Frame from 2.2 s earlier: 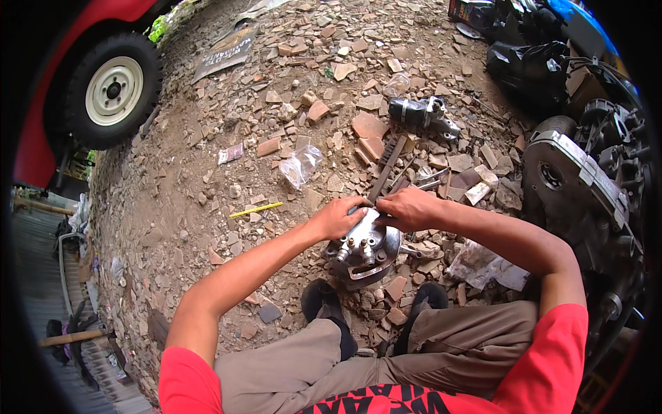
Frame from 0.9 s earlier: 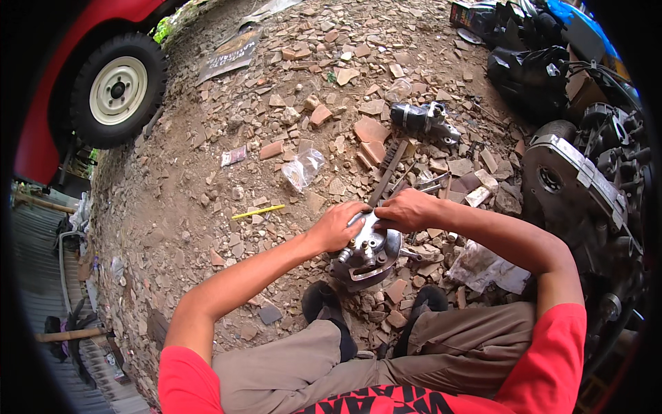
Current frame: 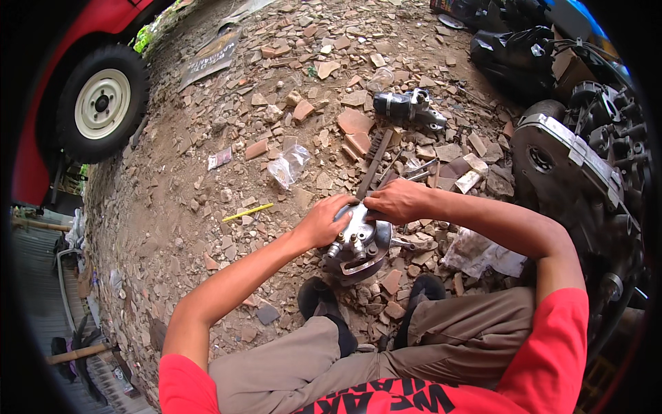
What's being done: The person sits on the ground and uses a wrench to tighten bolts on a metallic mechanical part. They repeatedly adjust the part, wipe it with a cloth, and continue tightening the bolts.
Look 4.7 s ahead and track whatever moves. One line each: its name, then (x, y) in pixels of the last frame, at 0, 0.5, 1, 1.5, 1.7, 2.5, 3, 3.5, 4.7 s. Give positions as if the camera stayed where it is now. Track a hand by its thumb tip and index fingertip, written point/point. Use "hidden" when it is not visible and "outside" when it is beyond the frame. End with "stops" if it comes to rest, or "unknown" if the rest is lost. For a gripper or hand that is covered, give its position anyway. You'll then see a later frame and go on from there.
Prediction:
slim combination wrench: (437, 174) (437, 174) (437, 174) (437, 174) (437, 174) (404, 185) (406, 174) (403, 191) (429, 180)
left hand: (351, 215)/(354, 200) (349, 215)/(352, 200) (362, 219)/(354, 207) (365, 217)/(361, 206) (366, 217)/(361, 207) (370, 218)/(365, 206) (371, 216)/(366, 206) (369, 221)/(365, 205) (364, 217)/(363, 207)
right hand: (369, 220)/(376, 206) (362, 220)/(374, 209) (428, 166)/(431, 162) (448, 203)/(453, 191) (447, 203)/(451, 195) (404, 167)/(406, 175) (407, 160)/(402, 170) (412, 183)/(402, 185) (405, 245)/(403, 234)

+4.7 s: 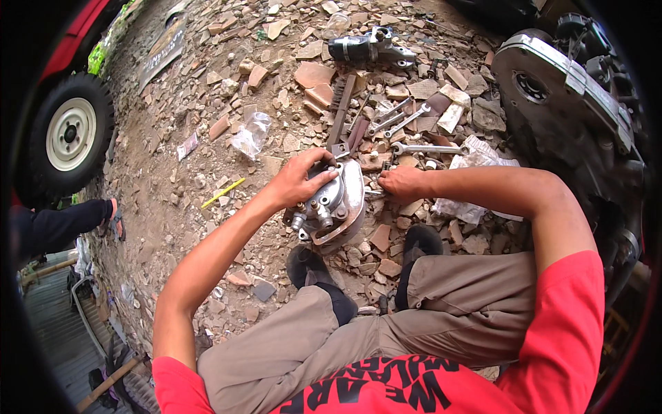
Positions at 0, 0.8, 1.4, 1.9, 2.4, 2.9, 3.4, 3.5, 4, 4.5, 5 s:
steel combination wrench: (376, 194) (389, 139) (391, 148) (357, 154) (339, 143) (361, 179) (354, 153) (351, 149) (355, 165) (348, 151) (339, 150)
right hand: (392, 196)/(388, 185) (375, 124)/(385, 121) (387, 158)/(400, 157) (346, 163)/(365, 159) (337, 163)/(353, 144) (350, 187)/(358, 183) (349, 158)/(363, 150) (344, 156)/(356, 148) (344, 171)/(371, 176) (349, 152)/(343, 151) (344, 157)/(343, 158)

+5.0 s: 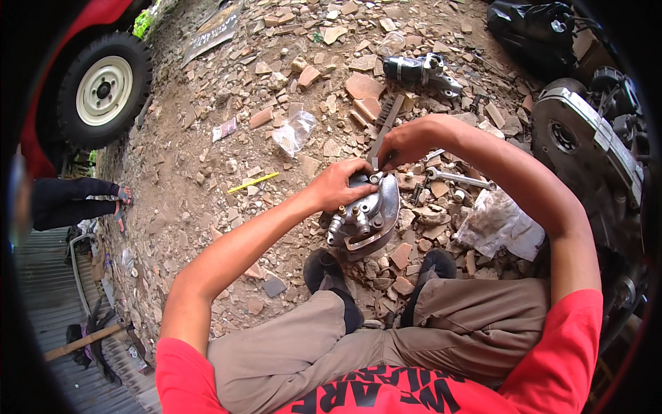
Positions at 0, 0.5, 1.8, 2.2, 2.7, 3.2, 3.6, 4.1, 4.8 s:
steel combination wrench: (379, 164) (385, 166) (387, 172) (385, 177) (390, 170) (385, 181) (387, 160) (381, 170) (384, 172)
right hand: (385, 171)/(382, 172) (394, 171)/(396, 165) (394, 175)/(379, 167) (399, 176)/(395, 178) (400, 174)/(395, 169) (386, 190)/(401, 186) (389, 172)/(391, 167) (384, 177)/(376, 174) (388, 185)/(390, 177)

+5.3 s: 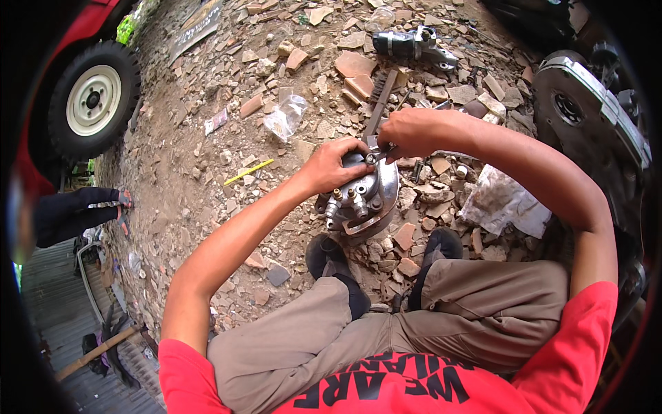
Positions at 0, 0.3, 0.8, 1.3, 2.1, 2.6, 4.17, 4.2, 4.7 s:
steel combination wrench: (385, 152) (377, 151) (384, 152) (376, 151) (380, 156) (369, 143) (373, 148) (372, 148) (382, 147)
right hand: (393, 161)/(393, 151) (384, 152)/(383, 146) (389, 160)/(408, 157) (384, 147)/(385, 145) (390, 162)/(397, 155) (384, 151)/(386, 145) (383, 143)/(384, 139) (382, 143)/(383, 140) (394, 146)/(397, 142)

